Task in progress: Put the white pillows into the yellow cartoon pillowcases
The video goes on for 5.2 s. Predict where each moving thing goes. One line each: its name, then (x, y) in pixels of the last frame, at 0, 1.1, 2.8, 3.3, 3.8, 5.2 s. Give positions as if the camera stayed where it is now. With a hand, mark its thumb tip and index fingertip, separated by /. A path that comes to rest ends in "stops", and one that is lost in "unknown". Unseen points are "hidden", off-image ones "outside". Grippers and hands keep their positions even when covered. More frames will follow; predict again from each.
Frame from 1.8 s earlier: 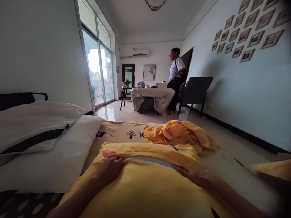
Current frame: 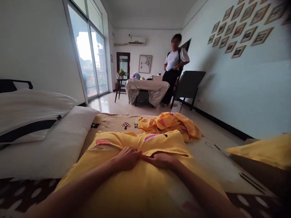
pillow in yellow cartoon pillowcase: (141, 174) (135, 170) (125, 174) (139, 173) (146, 167) (156, 168)
left hand: (139, 154)/(138, 156) (103, 145)/(104, 147) (97, 148)/(99, 149) unknown
right hand: (143, 158)/(142, 159) (171, 153)/(176, 157) (161, 151)/(161, 154) (184, 152)/(181, 148) (195, 150)/(190, 152) (197, 150)/(193, 152)

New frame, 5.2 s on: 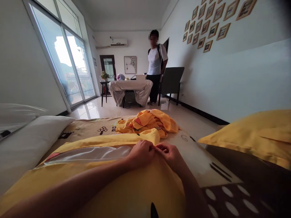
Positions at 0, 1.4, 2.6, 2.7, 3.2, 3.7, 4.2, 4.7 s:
pillow in yellow cartoon pillowcase: (107, 179) (106, 190) (107, 192) (107, 194) (109, 194) (109, 197) (101, 202) (99, 201)
left hand: (153, 150)/(154, 154) (153, 151)/(153, 152) (147, 147)/(144, 151) (145, 148)/(143, 152) (135, 145)/(132, 149) (121, 146)/(120, 150) (120, 149)/(121, 151) (112, 148)/(112, 153)
right hand: (155, 148)/(154, 151) (155, 146)/(154, 150) (150, 150)/(148, 151) (151, 151)/(148, 152) (154, 152)/(152, 154) (152, 155)/(150, 157) (127, 151)/(125, 154) (128, 153)/(124, 153)

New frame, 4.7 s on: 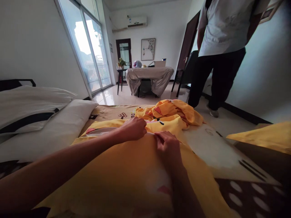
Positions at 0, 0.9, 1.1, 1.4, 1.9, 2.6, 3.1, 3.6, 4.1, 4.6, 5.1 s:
pillow in yellow cartoon pillowcase: (134, 167) (130, 170) (130, 170) (127, 171) (118, 173) (112, 163) (112, 163) (110, 161) (108, 159) stops
left hand: (143, 130)/(141, 133) (133, 131)/(132, 135) (126, 130)/(126, 133) (117, 129)/(117, 133) (118, 132)/(119, 137) (101, 132)/(98, 137) (89, 133)/(87, 138) (84, 134)/(80, 140) (79, 136)/(77, 139) (80, 137)/(76, 138) (88, 135)/(87, 138)
right hand: (156, 136)/(152, 135) (156, 138)/(152, 138) (156, 137)/(152, 137) (154, 139)/(150, 138) (123, 133)/(122, 135) (125, 136)/(123, 139) (124, 138)/(123, 139) (123, 138)/(123, 139) (122, 138)/(122, 139) (120, 139)/(121, 140) (124, 140)/(124, 137)

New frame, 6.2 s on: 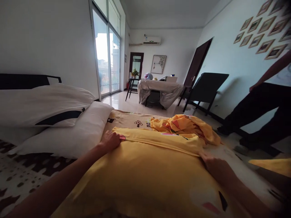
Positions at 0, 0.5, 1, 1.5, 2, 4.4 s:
pillow in yellow cartoon pillowcase: (154, 171) (150, 162) (154, 161) (149, 155) (153, 162) (158, 165)

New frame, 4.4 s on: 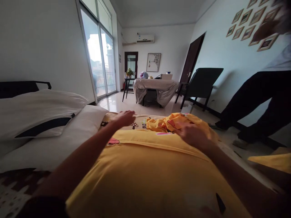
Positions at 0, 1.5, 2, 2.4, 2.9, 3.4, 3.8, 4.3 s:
pillow in yellow cartoon pillowcase: (152, 173) (152, 174) (150, 187) (148, 177) (149, 164) (149, 168) (151, 171) (152, 177)
left hand: (132, 121)/(133, 119) (92, 161)/(93, 165) (72, 176)/(72, 166) (142, 134)/(141, 134) (137, 145)/(137, 144) (111, 140)/(115, 138) (154, 150)/(156, 143) (114, 155)/(117, 147)

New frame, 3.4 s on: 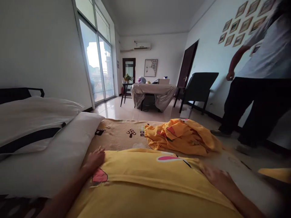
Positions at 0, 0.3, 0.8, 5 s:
pillow in yellow cartoon pillowcase: (148, 187) (149, 194) (151, 199) outside
left hand: (104, 153)/(109, 150) (152, 166)/(154, 157) (107, 173)/(111, 162) (138, 205)/(141, 178)
right hand: (204, 168)/(198, 163) (153, 167)/(151, 156) (212, 192)/(202, 181) outside/(170, 193)

